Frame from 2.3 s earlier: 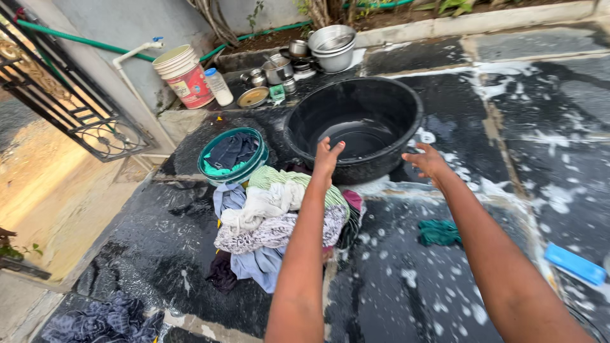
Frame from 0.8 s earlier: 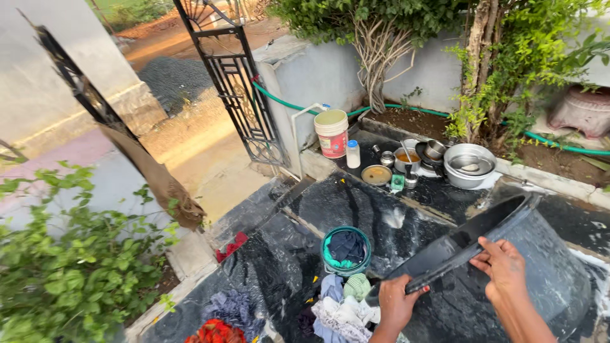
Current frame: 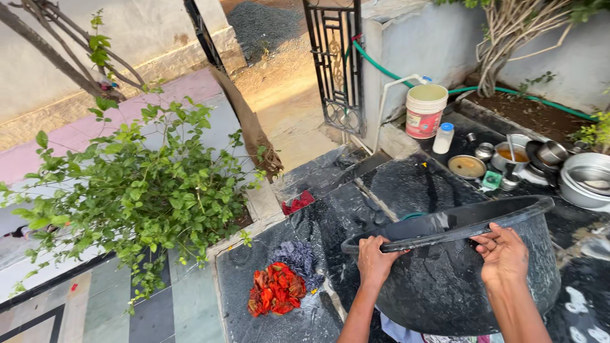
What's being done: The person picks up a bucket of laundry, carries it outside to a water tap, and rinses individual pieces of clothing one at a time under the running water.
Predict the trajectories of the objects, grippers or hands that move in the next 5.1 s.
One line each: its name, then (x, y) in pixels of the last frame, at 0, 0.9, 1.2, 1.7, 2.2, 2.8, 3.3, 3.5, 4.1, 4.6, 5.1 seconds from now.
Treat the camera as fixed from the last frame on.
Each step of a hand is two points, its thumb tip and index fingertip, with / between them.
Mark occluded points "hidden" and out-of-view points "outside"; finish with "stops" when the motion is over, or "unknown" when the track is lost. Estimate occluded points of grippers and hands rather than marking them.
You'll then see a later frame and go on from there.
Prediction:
black plastic basin: (456, 265) (333, 158) (316, 134) (282, 93) (273, 51) (267, 25) (256, 33) (253, 34) (256, 45) (262, 41) (272, 43)
left hand: (407, 251)/(389, 248) (306, 157)/(296, 156) (293, 132)/(284, 132) (263, 90)/(257, 89) (258, 45)/(253, 45) (258, 24)/(254, 25) (247, 25)/(243, 25) (244, 27)/(241, 27) (248, 40)/(246, 40) (249, 41)/(250, 46) (259, 40)/(262, 45)
right hand: (496, 224)/(497, 231) (373, 139)/(372, 141) (355, 117)/(353, 120) (318, 80)/(318, 81) (305, 39)/(304, 39) (291, 13)/(290, 14) (278, 22)/(278, 22) (273, 23)/(272, 22) (272, 34)/(271, 35) (274, 32)/(272, 33) (285, 37)/(283, 37)

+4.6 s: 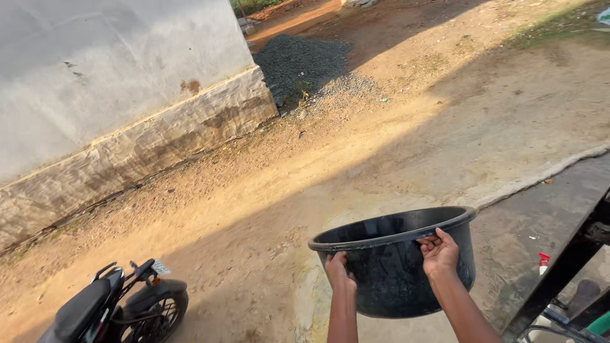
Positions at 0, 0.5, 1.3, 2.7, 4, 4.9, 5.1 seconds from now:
black plastic basin: (395, 260) (408, 234) (414, 200) (457, 236) (457, 236) (451, 245) (431, 238)
white pipe with red tap: (543, 269) (543, 269) (543, 269) (469, 221) (477, 219) stops
left hand: (346, 243)/(343, 244) (364, 201)/(366, 206) (402, 206)/(389, 210) (417, 260)/(414, 259) (434, 243)/(438, 247) (420, 227)/(419, 224) (416, 215)/(415, 213)
right hand: (439, 227)/(434, 232) (457, 223)/(452, 224) (478, 240)/(474, 244) (477, 254)/(480, 259) (434, 245)/(430, 246) (428, 249)/(429, 246) (437, 243)/(438, 239)

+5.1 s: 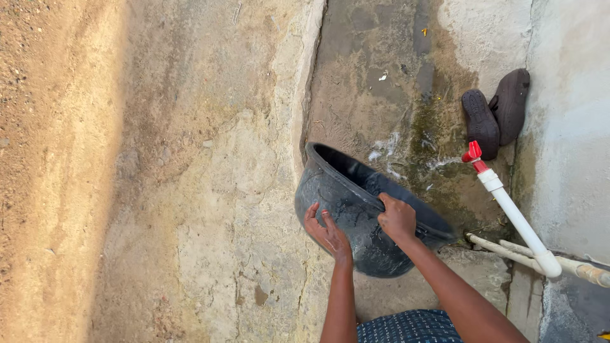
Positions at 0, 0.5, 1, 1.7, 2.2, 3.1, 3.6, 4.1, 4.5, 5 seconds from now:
black plastic basin: (370, 210) (346, 207) (358, 198) (452, 162) (434, 184) stops
white pipe with red tap: (510, 208) (510, 208) (510, 208) (510, 208) (475, 210) (481, 242) (463, 276) stops
left hand: (324, 211)/(318, 205) (313, 213)/(312, 206) (320, 210)/(319, 204) (336, 214)/(337, 211) (345, 221)/(348, 216) (347, 232)/(351, 226) (352, 263)/(354, 254) outside outside outside
right hand: (385, 209)/(379, 199) (400, 214)/(397, 198) (409, 214)/(403, 198) (419, 226)/(415, 217) (450, 182)/(469, 162) (449, 242)/(446, 212) (450, 338)/(477, 318) outside outside outside

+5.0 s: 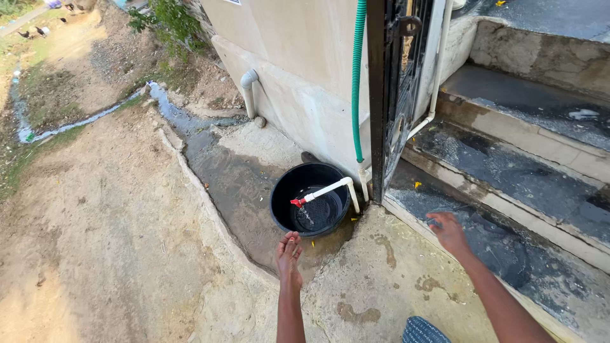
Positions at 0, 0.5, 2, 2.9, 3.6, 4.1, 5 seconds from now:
white pipe with red tap: (323, 191) (323, 191) (323, 191) (329, 181) stops
left hand: (291, 239)/(292, 234) (289, 245)/(288, 240) (289, 251)/(287, 246) (290, 190)/(287, 187) (301, 195)/(298, 195) (298, 212)/(293, 199) (291, 219)/(294, 210)
right hand: (426, 224)/(426, 211) (380, 226)/(377, 216) (364, 215)/(357, 210) (330, 191)/(329, 177) (328, 199)/(321, 185) (340, 218)/(341, 209) (341, 258)/(350, 254)

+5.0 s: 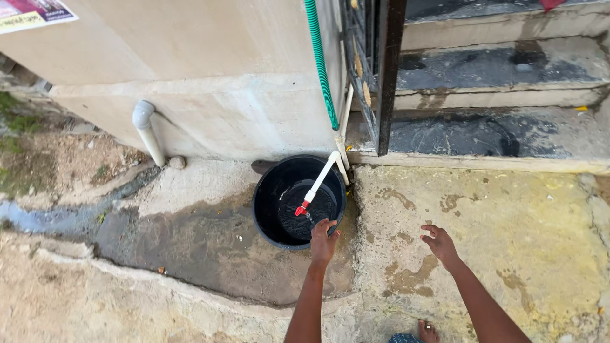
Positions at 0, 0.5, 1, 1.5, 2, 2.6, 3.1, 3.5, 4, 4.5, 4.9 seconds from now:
left hand: (338, 231)/(334, 220) (331, 232)/(329, 221) (330, 239)/(329, 227) (308, 239)/(312, 229) (280, 244)/(280, 238) (305, 240)/(327, 224) (317, 245)/(353, 222) (321, 213)/(352, 195) (386, 218)/(389, 208) (359, 201)/(365, 200) (342, 216)/(393, 206)
right hand: (416, 232)/(417, 223) (417, 247)/(416, 237) (403, 243)/(401, 233) (389, 240)/(384, 230) (373, 243)/(369, 233) (353, 235)/(353, 221) (325, 243)/(334, 209) (331, 257)/(343, 221) (383, 217)/(368, 207) (372, 265)/(361, 245) (385, 248)/(352, 231)

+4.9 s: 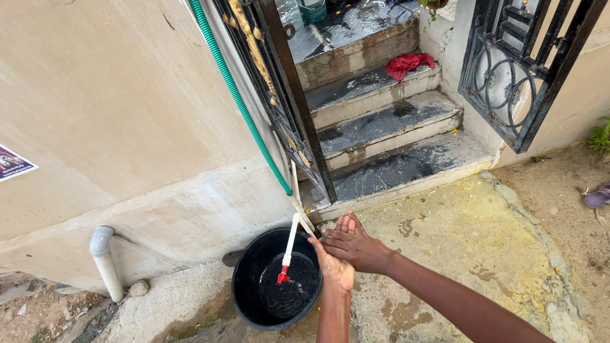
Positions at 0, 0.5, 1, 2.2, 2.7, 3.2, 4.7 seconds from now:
black plastic basin: (277, 278) (277, 278) (277, 278) (277, 278) (277, 278) (277, 278) (339, 296)
left hand: (308, 236)/(340, 217) (339, 232)/(346, 224) (319, 240)/(319, 226) (304, 267)/(302, 262) (308, 299)/(300, 290) (322, 327)/(310, 311) (341, 328)/(336, 328)
right hand: (347, 250)/(318, 244) (356, 230)/(355, 228) (311, 251)/(305, 242) (352, 295)/(333, 291) (371, 283)/(365, 281) (343, 300)/(341, 291) (324, 287)/(327, 271)

